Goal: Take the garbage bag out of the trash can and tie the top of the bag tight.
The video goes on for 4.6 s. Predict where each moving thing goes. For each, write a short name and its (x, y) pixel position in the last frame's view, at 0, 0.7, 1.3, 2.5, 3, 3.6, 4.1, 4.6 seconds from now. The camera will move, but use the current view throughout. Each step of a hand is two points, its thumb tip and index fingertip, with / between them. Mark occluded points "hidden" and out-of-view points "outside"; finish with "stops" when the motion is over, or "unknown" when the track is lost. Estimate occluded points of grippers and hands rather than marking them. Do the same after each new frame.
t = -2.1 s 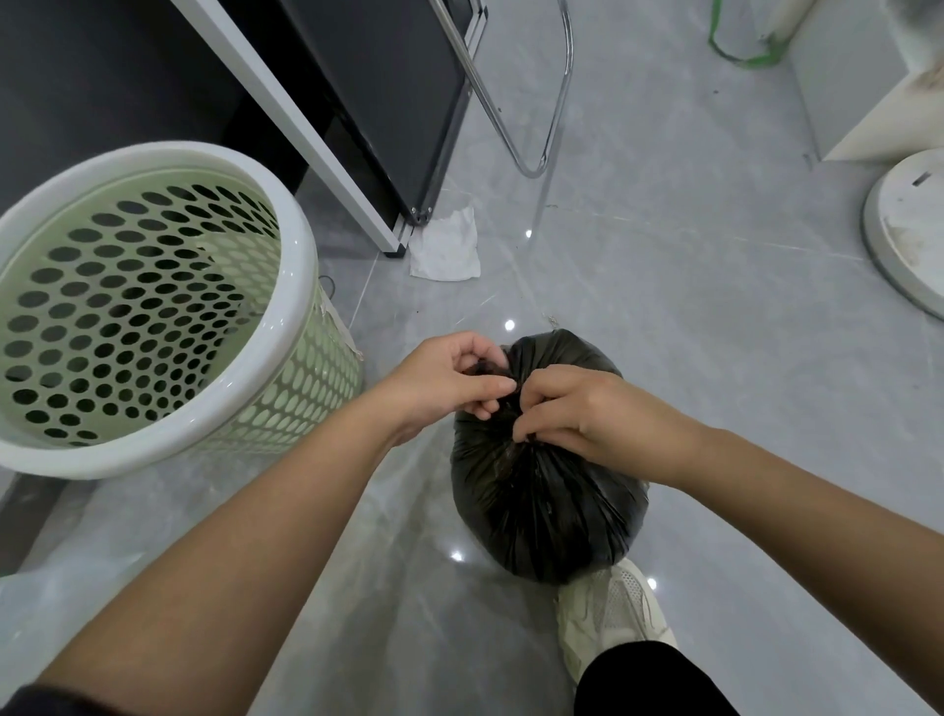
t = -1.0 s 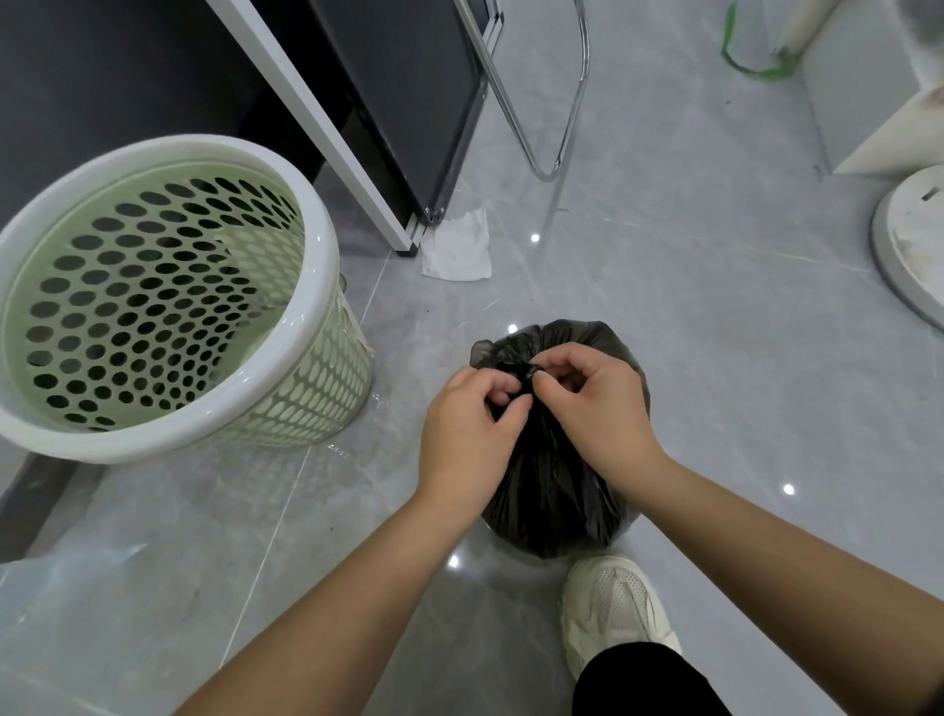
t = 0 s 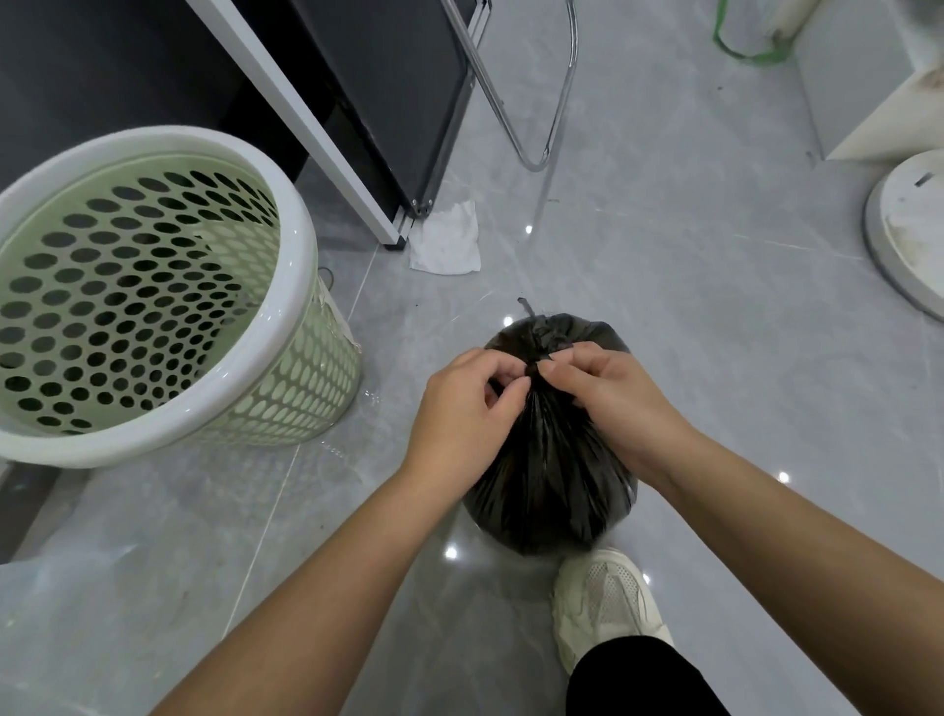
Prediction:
knotted black garbage bag: (549, 446) (550, 453) (535, 425) hidden hidden hidden hidden hidden
left hand: (526, 381)/(533, 378) (519, 380)/(531, 377) (504, 355)/(522, 350) unknown
right hand: (538, 363)/(527, 377) (540, 371)/(523, 349) (514, 381)/(502, 360) unknown

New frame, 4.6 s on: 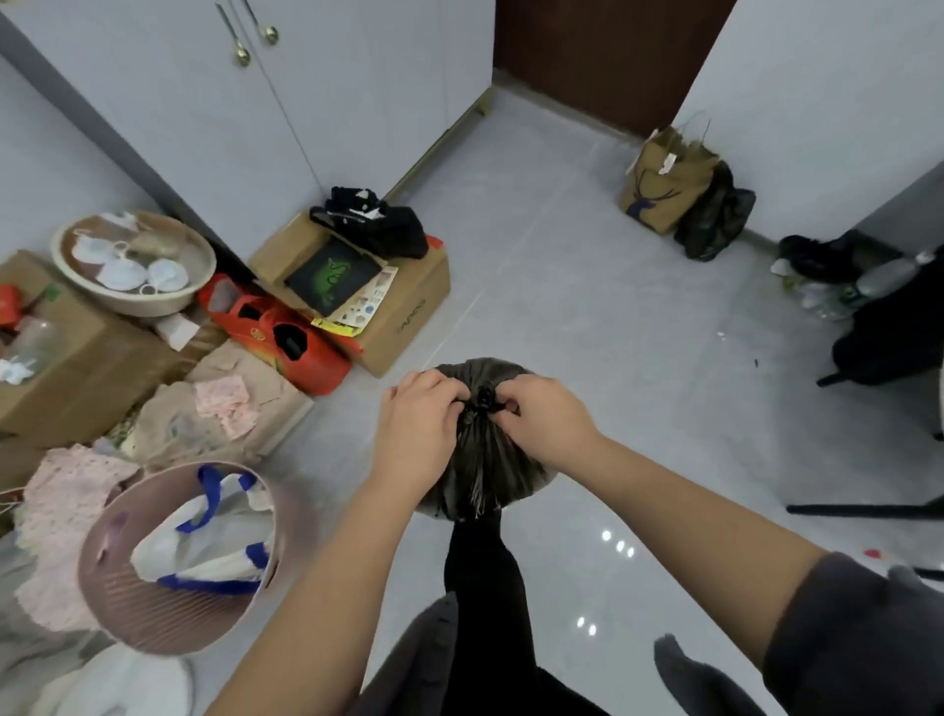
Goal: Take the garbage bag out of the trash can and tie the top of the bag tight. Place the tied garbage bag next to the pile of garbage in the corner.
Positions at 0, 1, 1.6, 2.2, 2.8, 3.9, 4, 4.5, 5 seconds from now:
knotted black garbage bag: (485, 444) (764, 187) (777, 235) (779, 247) (770, 249) stops
left hand: (451, 403)/(465, 398) (777, 131)/(778, 134) (780, 209)/(782, 212) (782, 222)/(783, 224) (773, 225)/(778, 219) (758, 250)/(751, 234) (763, 247)/(751, 232) (819, 209)/(810, 207) (894, 237)/(891, 238)
right hand: (498, 409)/(500, 421) (800, 149)/(796, 152) (805, 216)/(799, 220) (802, 228)/(800, 232) (795, 234)/(795, 229) (782, 263)/(794, 259) (784, 259)/(798, 257) (830, 219)/(834, 226) (908, 255)/(900, 259)

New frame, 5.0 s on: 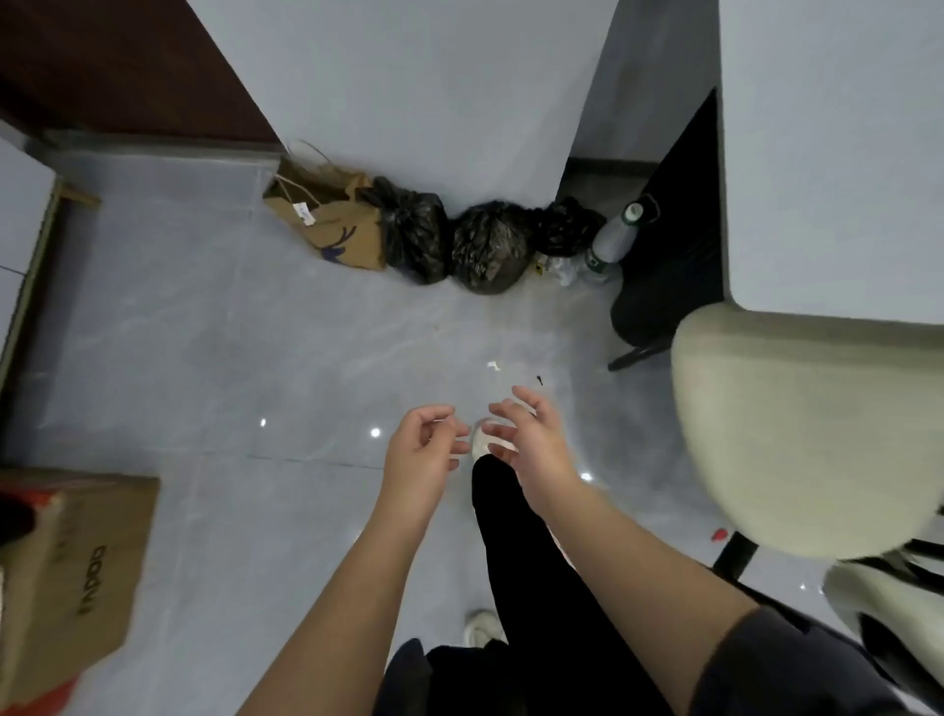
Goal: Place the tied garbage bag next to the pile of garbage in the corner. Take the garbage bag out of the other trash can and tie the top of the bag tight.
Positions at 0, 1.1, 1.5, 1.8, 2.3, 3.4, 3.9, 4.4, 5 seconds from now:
left hand: (451, 423)/(455, 412) outside outside outside outside outside outside outside outside
right hand: (503, 406)/(510, 392) outside outside outside outside outside outside outside outside

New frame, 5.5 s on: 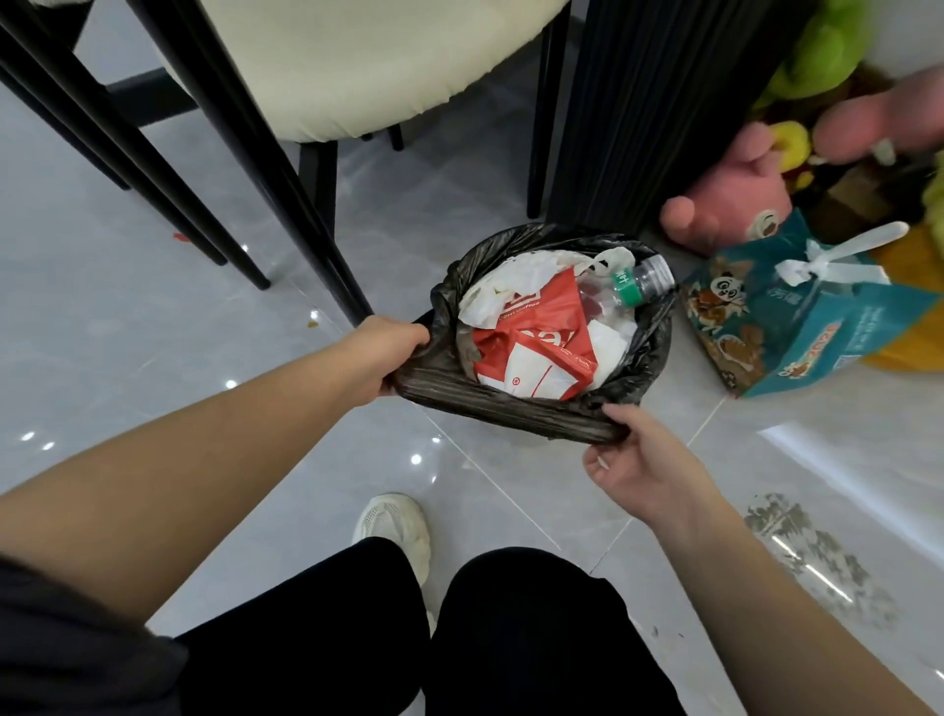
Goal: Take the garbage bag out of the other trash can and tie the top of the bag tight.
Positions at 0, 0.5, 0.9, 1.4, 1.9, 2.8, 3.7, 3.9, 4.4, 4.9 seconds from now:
black garbage bag with red and white wrappers: (543, 334) (549, 316) (553, 317) (548, 317) (550, 260) (574, 270) (611, 218) (618, 185) (584, 84) (503, 320)
beige plastic trash can: hidden (550, 351) (550, 351) (550, 351) (550, 351) (555, 343) (576, 344) (570, 343) (677, 285) (683, 267)
left hand: (425, 343)/(426, 346) (404, 276)/(417, 291) (401, 290)/(407, 292) (422, 253)/(425, 270) (495, 216)/(492, 184) (564, 165)/(556, 192) (541, 13)/(562, 34) outside/(555, 6) outside (455, 175)/(464, 199)
right hand: (594, 412)/(604, 409) (682, 309)/(686, 302) (671, 323)/(697, 324) (678, 230)/(673, 250) (647, 157)/(623, 171) (642, 337)/(634, 350) (685, 326)/(670, 331) (687, 315)/(673, 317) (722, 323)/(711, 329) (721, 333)/(684, 352)

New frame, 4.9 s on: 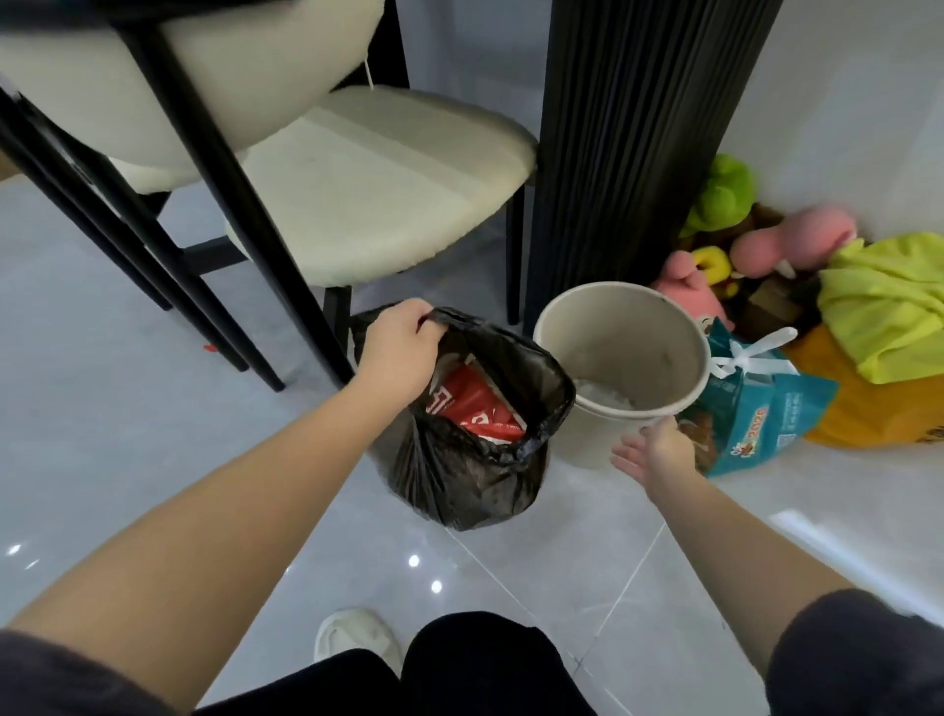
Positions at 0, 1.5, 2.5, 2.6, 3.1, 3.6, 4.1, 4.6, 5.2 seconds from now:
black garbage bag with red and white wrappers: (469, 418) (420, 507) (426, 504) (429, 502) (427, 513) (423, 500) (439, 502) (431, 501) (443, 501)
left hand: (435, 316)/(442, 332) (425, 495)/(420, 483) (434, 435)/(440, 446) (435, 429)/(434, 443) (446, 442)/(459, 438) (432, 421)/(437, 423) (444, 479)/(428, 462) (413, 419)/(402, 433) (441, 495)/(434, 441)
right hand: (659, 420)/(635, 437) (511, 406)/(498, 421) (492, 408)/(490, 385) (486, 422)/(481, 393) (460, 443)/(461, 442) (470, 430)/(462, 448) (485, 420)/(467, 417) (443, 460)/(447, 435) (488, 431)/(479, 436)

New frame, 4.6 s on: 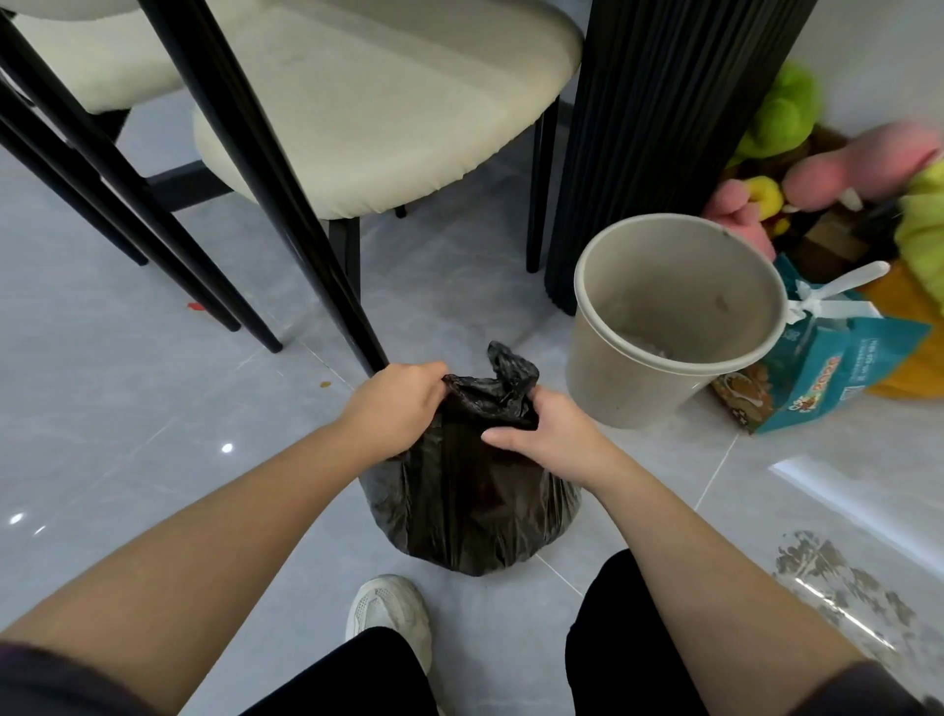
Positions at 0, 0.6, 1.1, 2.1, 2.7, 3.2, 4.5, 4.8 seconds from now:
black garbage bag with red and white wrappers: (472, 472) (485, 472) (516, 478) (507, 484) (498, 459) (481, 493) (499, 491) (500, 525)
left hand: (445, 377)/(433, 394) (486, 466)/(470, 402) (464, 390)/(458, 393) (466, 381)/(483, 385) (454, 390)/(461, 399) (473, 388)/(471, 381) (461, 446)/(481, 387) (476, 446)/(467, 438)
right hand: (485, 425)/(487, 396) (534, 389)/(522, 396) (488, 411)/(498, 406) (497, 401)/(497, 410) (494, 409)/(477, 399) (499, 407)/(479, 400) (489, 437)/(478, 453) (478, 456)/(473, 473)

